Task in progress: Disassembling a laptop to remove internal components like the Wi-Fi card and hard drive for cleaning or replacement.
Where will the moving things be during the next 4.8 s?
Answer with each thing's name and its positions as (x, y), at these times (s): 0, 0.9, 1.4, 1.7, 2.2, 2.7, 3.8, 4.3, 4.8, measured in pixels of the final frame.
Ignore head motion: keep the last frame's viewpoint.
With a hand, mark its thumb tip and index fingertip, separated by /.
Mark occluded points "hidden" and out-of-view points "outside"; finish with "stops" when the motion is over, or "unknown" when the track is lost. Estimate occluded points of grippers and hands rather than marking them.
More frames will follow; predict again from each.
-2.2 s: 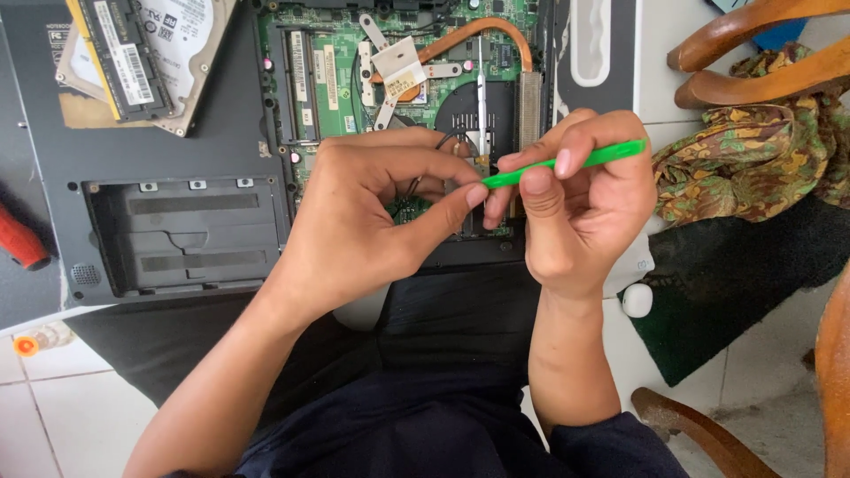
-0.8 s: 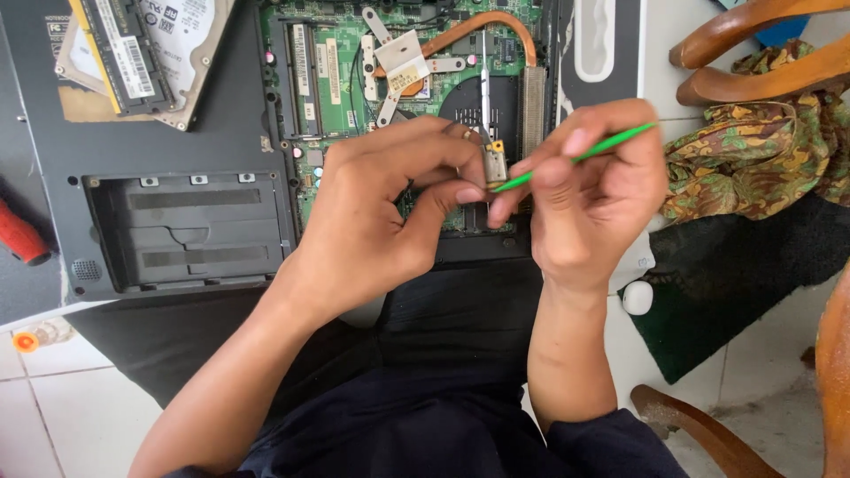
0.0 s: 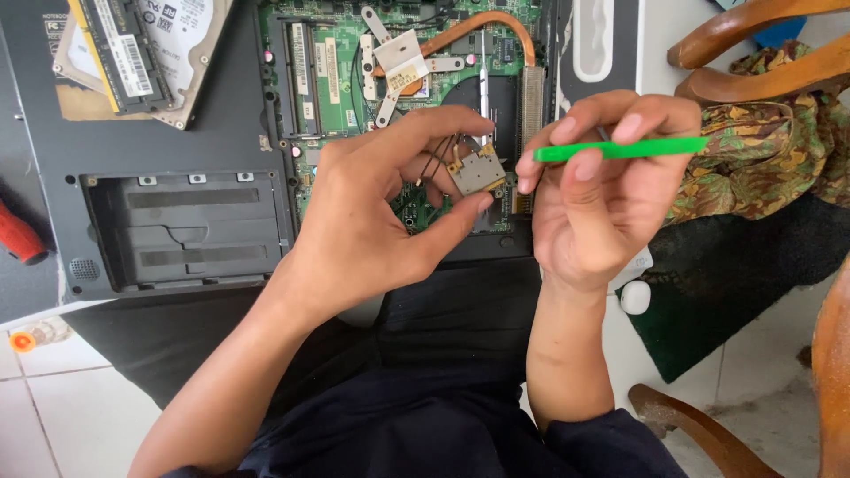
green plastic pry tool: (620, 150) (576, 186) (562, 198) (569, 188) (565, 190) (561, 179) (557, 178) stops
Wi-Fi card with antenna wires: (477, 171) (472, 186) stops
left hand: (473, 206)/(484, 126) (477, 229)/(479, 153) (469, 224)/(477, 159) (461, 221)/(475, 161) (454, 222)/(475, 166) (454, 220)/(475, 164) (445, 217)/(474, 170) stops
right hand: (578, 158)/(626, 131) (516, 170)/(565, 175) (499, 184)/(547, 190) (508, 175)/(550, 180) (499, 178)/(545, 180) (501, 167)/(548, 175) (499, 163)/(536, 174) (493, 164)/(532, 175) (494, 162)/(529, 177)

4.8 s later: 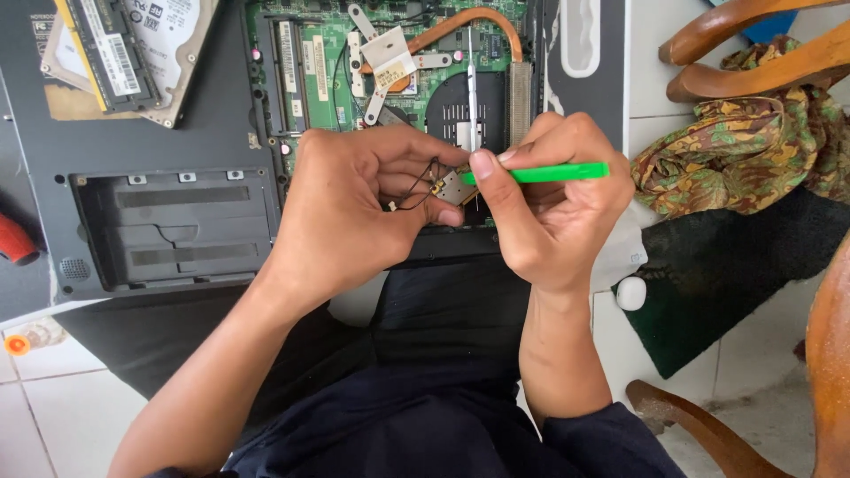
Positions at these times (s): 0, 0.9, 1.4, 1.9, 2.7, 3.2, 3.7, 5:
green plastic pry tool: (535, 174) (534, 174) (531, 173) (527, 175) (555, 169) (564, 167) (564, 162) (562, 175)
left hand: (434, 210)/(459, 170) (427, 209)/(458, 170) (428, 206)/(458, 173) (423, 204)/(456, 178) (428, 199)/(462, 148) (450, 176)/(457, 153) (443, 212)/(469, 139) (429, 205)/(464, 160)
right hand: (479, 161)/(512, 173) (476, 161)/(509, 173) (474, 161)/(502, 173) (472, 161)/(500, 174) (512, 162)/(545, 158) (518, 160)/(555, 155) (516, 151)/(552, 153) (499, 163)/(518, 181)

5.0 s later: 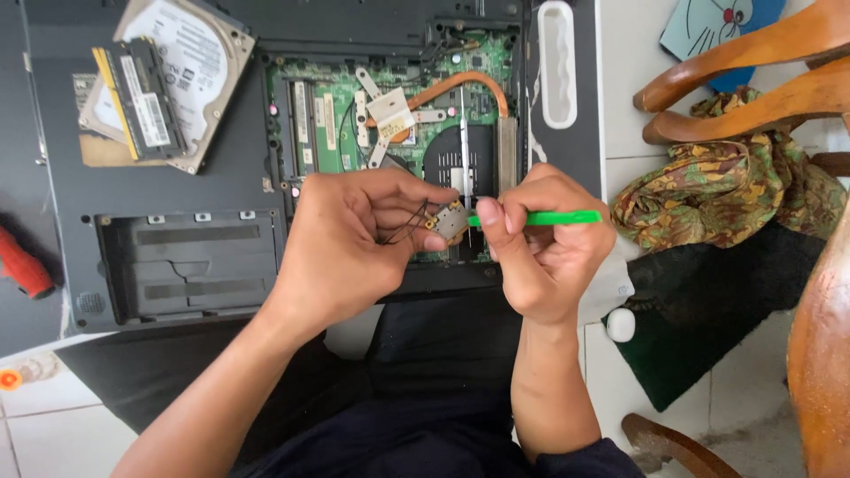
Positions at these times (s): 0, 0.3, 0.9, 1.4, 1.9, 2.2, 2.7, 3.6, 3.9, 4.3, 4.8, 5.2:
green plastic pry tool: (537, 219) (515, 240) (544, 212) (534, 212) (528, 210) (511, 221) (521, 213) (521, 212) (521, 208) (515, 215) (511, 215) (520, 204)
right hand: (481, 209)/(498, 225) (456, 229)/(471, 242) (492, 202)/(523, 214) (478, 201)/(499, 218) (475, 199)/(493, 215) (457, 211)/(472, 227) (467, 201)/(483, 224) (466, 202)/(483, 222) (468, 196)/(485, 219) (461, 203)/(476, 223) (459, 209)/(476, 226) (467, 197)/(490, 221)

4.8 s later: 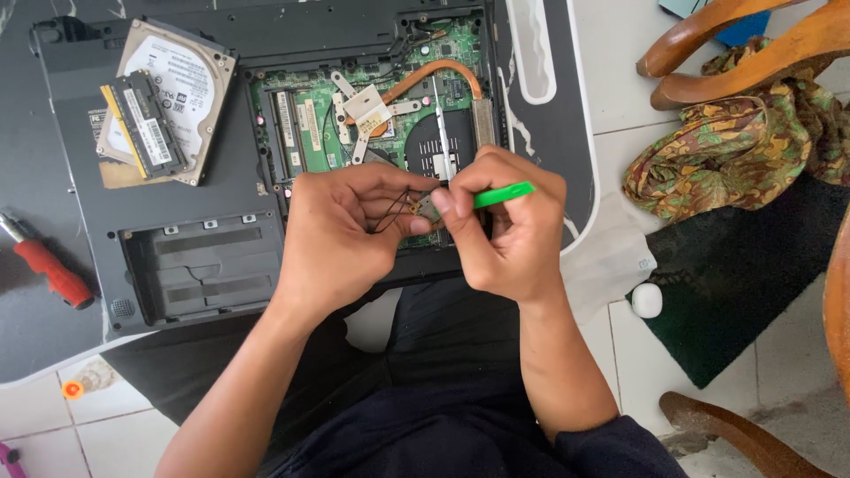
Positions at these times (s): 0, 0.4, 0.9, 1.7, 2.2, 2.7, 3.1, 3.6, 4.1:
green plastic pry tool: (487, 198) (494, 187) (505, 188) (422, 183) (403, 180) (477, 171) (482, 169) (489, 170) (493, 174)
Wi-Fi card with antenna wires: (429, 208) (427, 206) (420, 213) (345, 194) (338, 195) (410, 197) (413, 197) stops
left hand: (407, 230)/(429, 195) (411, 222)/(424, 190) (404, 221)/(421, 196) (330, 199)/(338, 173) (328, 203)/(332, 171) (406, 226)/(410, 175) (404, 231)/(414, 170) (388, 228)/(416, 175) (421, 227)/(417, 175)
right hand: (437, 197)/(454, 212) (444, 185)/(465, 206) (450, 187)/(474, 204) (373, 197)/(400, 207) (359, 198)/(384, 202) (431, 178)/(458, 187) (434, 178)/(461, 190) (438, 174)/(468, 189) (444, 169)/(472, 195)

